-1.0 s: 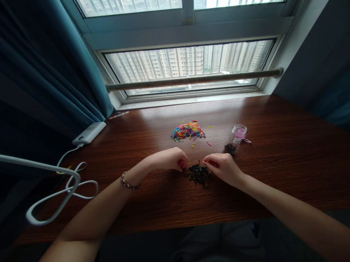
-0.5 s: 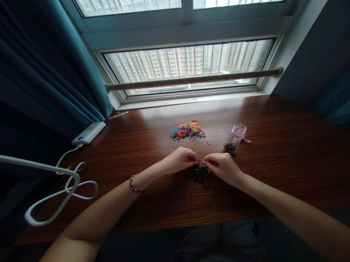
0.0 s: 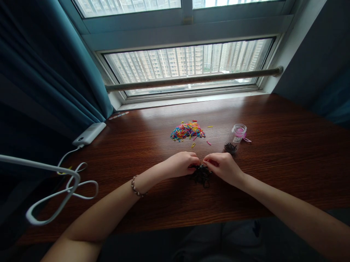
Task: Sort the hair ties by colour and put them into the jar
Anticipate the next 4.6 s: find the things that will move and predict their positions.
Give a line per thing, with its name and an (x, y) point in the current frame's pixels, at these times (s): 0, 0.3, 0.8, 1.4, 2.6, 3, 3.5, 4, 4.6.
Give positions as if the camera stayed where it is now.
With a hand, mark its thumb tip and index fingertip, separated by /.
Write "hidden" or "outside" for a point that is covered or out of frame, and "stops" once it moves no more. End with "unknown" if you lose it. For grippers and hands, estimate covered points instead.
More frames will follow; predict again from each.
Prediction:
bunch of black hair ties: (201, 166) (200, 161) (200, 161) (204, 157) (203, 152) (240, 115) (240, 123) hidden hidden
left hand: (195, 170)/(199, 170) (198, 165)/(200, 165) (203, 161)/(203, 159) (203, 157)/(206, 158) (204, 150)/(202, 147) (240, 118)/(241, 113) (242, 127)/(242, 125) (243, 126)/(244, 119) (245, 115)/(243, 113)

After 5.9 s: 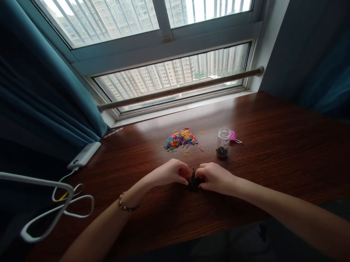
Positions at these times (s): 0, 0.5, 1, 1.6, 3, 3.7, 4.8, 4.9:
bunch of black hair ties: (194, 179) (194, 172) (195, 167) (195, 167) (192, 164) (191, 168) (223, 132) (224, 131)
left hand: (190, 185)/(191, 179) (195, 181)/(195, 168) (198, 173)/(198, 167) (194, 167)/(194, 165) (192, 166)/(192, 164) (193, 168)/(191, 167) (182, 193)/(180, 182) (182, 190)/(182, 182)
right hand: (202, 186)/(197, 181) (197, 172)/(195, 170) (198, 170)/(197, 169) (198, 169)/(195, 167) (199, 168)/(193, 169) (198, 174)/(192, 173) (226, 130)/(224, 130) (226, 130)/(224, 130)

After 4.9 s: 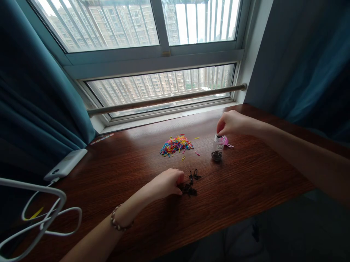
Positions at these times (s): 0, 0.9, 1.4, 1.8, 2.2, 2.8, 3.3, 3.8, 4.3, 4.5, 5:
bunch of black hair ties: (190, 184) (193, 179) (191, 180) (192, 180) (190, 174) (190, 172) (191, 172) stops
left hand: (181, 194)/(180, 186) (185, 183)/(187, 184) (189, 191)/(191, 173) (191, 185)/(193, 181) (191, 178)/(192, 177) (190, 174)/(191, 169) (191, 174)/(194, 167) (193, 170)/(193, 170) (192, 171)/(188, 171) (192, 174)/(188, 173) (192, 171)/(191, 169)
right hand: (220, 135)/(219, 135) (209, 158)/(205, 161) (197, 172)/(194, 175) (196, 178)/(190, 180) (193, 177)/(189, 175) (195, 171)/(189, 172) (192, 176)/(189, 173) (195, 171)/(193, 171) (194, 171)/(193, 168) (193, 173)/(187, 168) (196, 171)/(193, 172)

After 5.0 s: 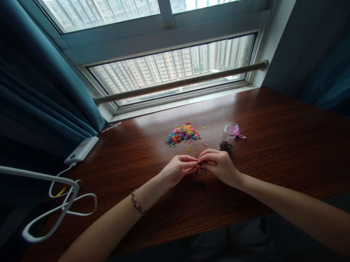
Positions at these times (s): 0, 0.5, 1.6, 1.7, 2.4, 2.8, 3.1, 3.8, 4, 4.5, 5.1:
right hand: (202, 164)/(200, 165) (199, 169)/(197, 163) (201, 168)/(195, 170) (201, 167)/(195, 170) (203, 162)/(200, 161) (201, 164)/(199, 165) (201, 163)/(198, 161) (202, 163)/(198, 153) (202, 164)/(198, 152) (199, 166)/(195, 157) (201, 162)/(199, 163)

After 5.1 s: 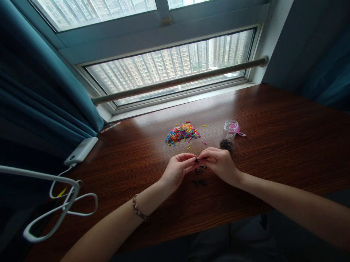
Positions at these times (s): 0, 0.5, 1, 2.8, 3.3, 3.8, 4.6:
bunch of black hair ties: (197, 160) (198, 163) (196, 163) (195, 157) (195, 158) (194, 155) (227, 123)
left hand: (196, 160)/(195, 157) (197, 160)/(200, 161) (196, 160)/(195, 160) (194, 158)/(193, 158) (195, 158)/(192, 158) (194, 156)/(193, 155) (226, 124)/(226, 122)

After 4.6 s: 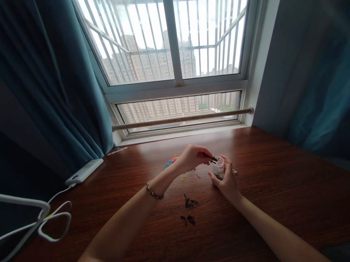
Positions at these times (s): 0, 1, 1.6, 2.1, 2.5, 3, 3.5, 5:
small bunch of black hair ties: (190, 202) (190, 202) (190, 202) (190, 202) (189, 201) (186, 207) (187, 202) (192, 177)
left hand: (213, 161)/(214, 159) (218, 154)/(222, 156) (224, 157)/(225, 156) (203, 179)/(203, 178) (184, 224)/(183, 202) (185, 214)/(183, 209) (184, 206)/(184, 206) (182, 202)/(180, 203)
right hand: (211, 172)/(222, 157) (211, 171)/(219, 156) (211, 171)/(219, 158) (216, 178)/(226, 161) (193, 237)/(188, 200) (189, 210)/(186, 208) (190, 200)/(187, 199) (197, 179)/(193, 183)

